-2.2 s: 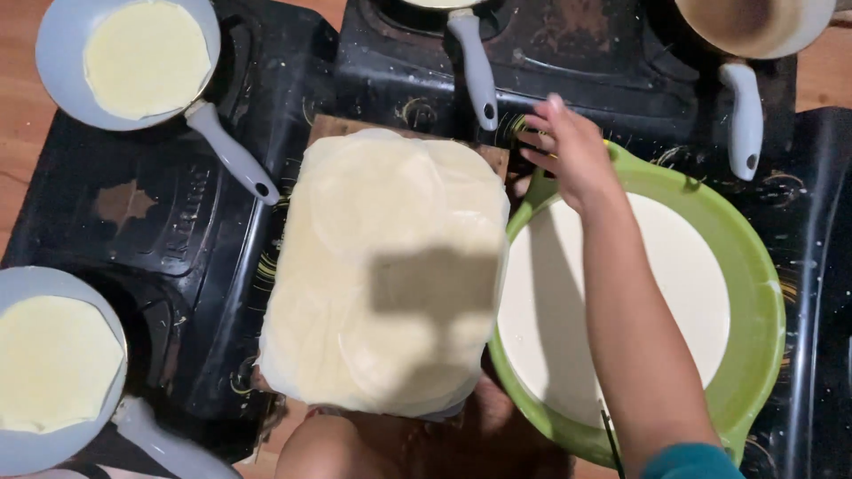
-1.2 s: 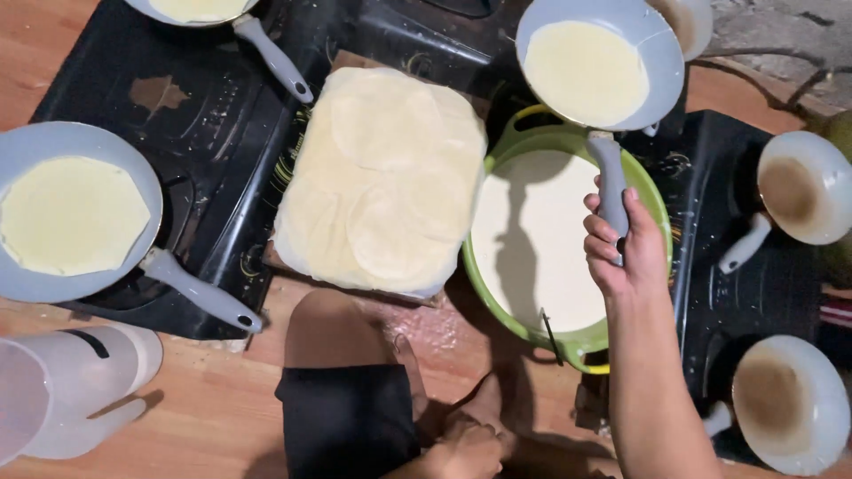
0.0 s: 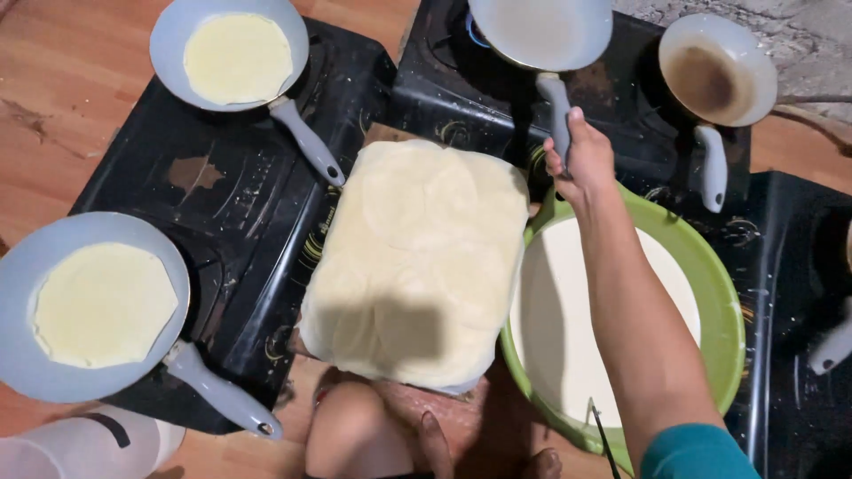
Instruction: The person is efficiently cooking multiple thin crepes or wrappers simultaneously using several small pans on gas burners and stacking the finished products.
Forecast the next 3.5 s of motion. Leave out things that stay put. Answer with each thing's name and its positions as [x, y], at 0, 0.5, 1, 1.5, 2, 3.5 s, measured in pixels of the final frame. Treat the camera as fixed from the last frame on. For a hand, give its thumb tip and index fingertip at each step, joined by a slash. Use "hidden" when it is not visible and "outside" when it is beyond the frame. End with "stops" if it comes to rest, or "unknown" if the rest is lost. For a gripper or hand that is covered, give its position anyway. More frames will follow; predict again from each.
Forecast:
grey frying pan: [541, 27] [512, 23] stops
grey frying pan: [229, 49] [229, 49] [229, 49] [229, 49] [229, 49] [419, 182]
thin round crepe: [238, 59] [238, 59] [238, 59] [238, 59] [238, 59] [417, 169]
right hand: [581, 115]/[562, 126] [570, 81]/[549, 84] [659, 357]/[626, 327] [654, 385]/[626, 351] [640, 388]/[611, 354] [480, 457]/[453, 413]

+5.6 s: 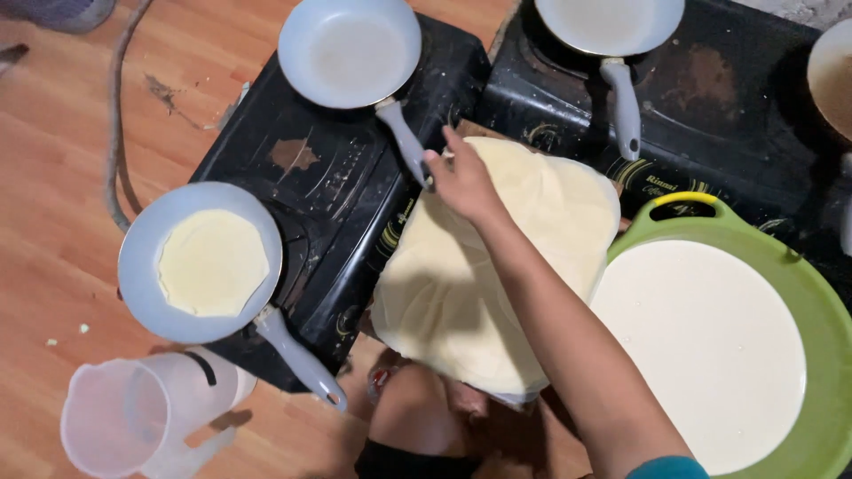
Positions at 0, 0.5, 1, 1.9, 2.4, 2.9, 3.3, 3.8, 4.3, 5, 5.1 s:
grey frying pan: [350, 47] [350, 47] [350, 47] [350, 47] [350, 47] [350, 47] [350, 47] [371, 57] [445, 26] [767, 408] [777, 414]
grey frying pan: [200, 262] [219, 250] [235, 252] [461, 232] [229, 256] [228, 256] [230, 275] stops
thin round crepe: [212, 262] [228, 252] [244, 254] hidden hidden hidden hidden hidden hidden hidden hidden
right hand: [427, 157]/[441, 135] [324, 394]/[313, 391] [339, 402]/[326, 389] outside/[546, 478] [331, 402]/[323, 373] [337, 386]/[331, 361] outside outside outside outside outside

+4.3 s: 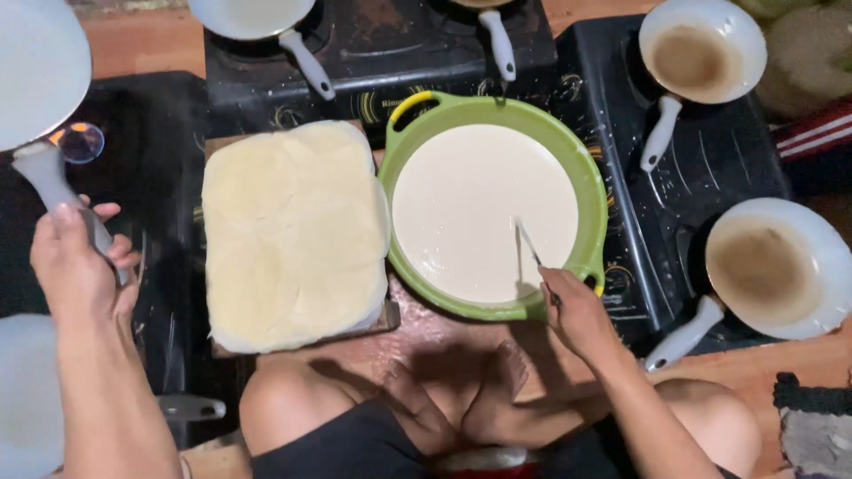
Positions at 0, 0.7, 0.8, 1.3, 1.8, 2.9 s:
grey frying pan: [29, 69] [431, 247] [442, 244] [425, 229] [467, 253] [514, 298]
long metal ladle: [531, 250] [552, 265] [558, 268] [554, 260] [582, 249] [678, 305]
left hand: [66, 212]/[82, 202] [413, 412]/[400, 380] [423, 401]/[409, 374] [421, 363]/[408, 351] [453, 364]/[449, 347] [437, 367]/[440, 380]
right hand: [546, 290]/[542, 272] [609, 294]/[596, 287] [613, 289]/[598, 282] [628, 273]/[609, 270] [683, 274]/[663, 269] outside

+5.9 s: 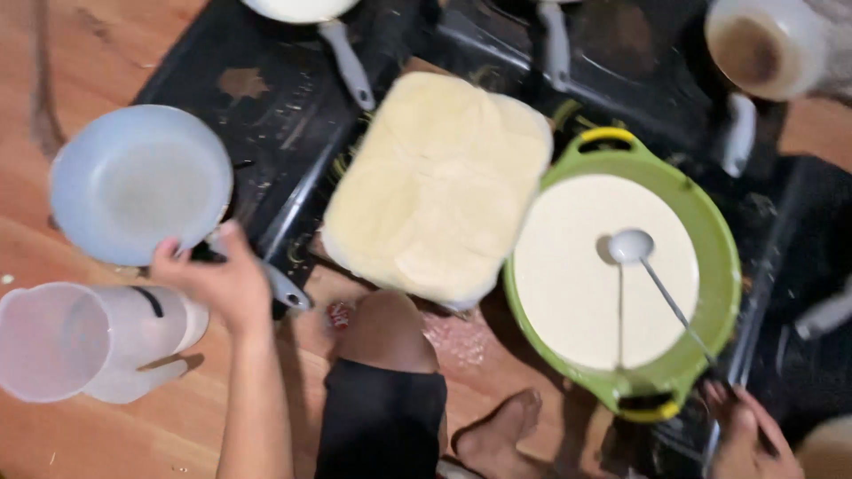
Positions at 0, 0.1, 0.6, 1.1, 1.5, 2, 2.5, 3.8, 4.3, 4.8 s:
grey frying pan: [141, 185] [141, 185] [139, 211] [250, 87] [438, 127] [547, 194] [693, 311] [648, 350] [758, 414] outside
long metal ladle: hidden [674, 310] [685, 360] [698, 367] [713, 372] [737, 382] outside outside outside outside
left hand: [235, 230]/[190, 235] [208, 291]/[202, 300] [251, 303]/[256, 304] [323, 382]/[315, 343] [478, 414]/[478, 380] [536, 396]/[518, 361] [612, 466]/[626, 453] [599, 457]/[614, 463] outside outside

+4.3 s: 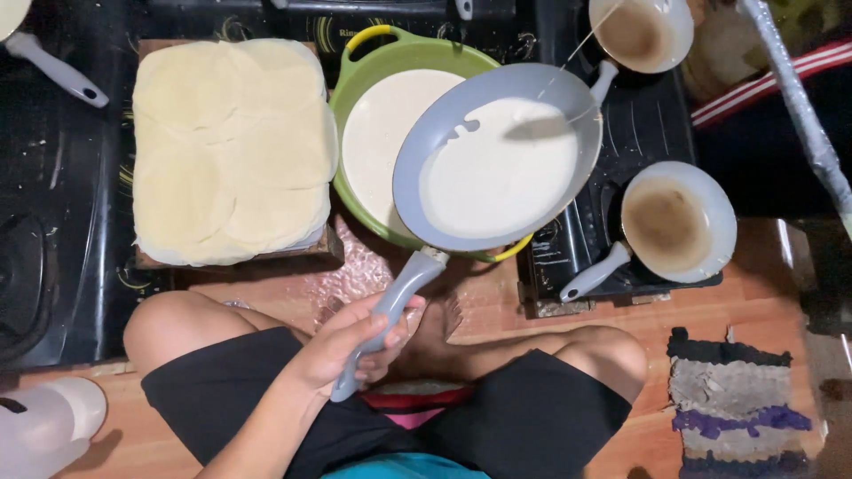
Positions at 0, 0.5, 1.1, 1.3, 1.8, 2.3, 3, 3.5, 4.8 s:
grey frying pan: [498, 157] [522, 150] outside outside outside outside stops
long metal ladle: [727, 150] [794, 84] [555, 175] [537, 179] [489, 194] [532, 200] [502, 231] [494, 240] [484, 237]
left hand: [385, 318]/[420, 303] [406, 341]/[436, 306] [47, 244]/[35, 233] [23, 291]/[18, 285] [31, 302]/[27, 301] [45, 322]/[51, 321] [148, 197]/[122, 184] [154, 199]/[143, 185] [131, 209]/[125, 198]

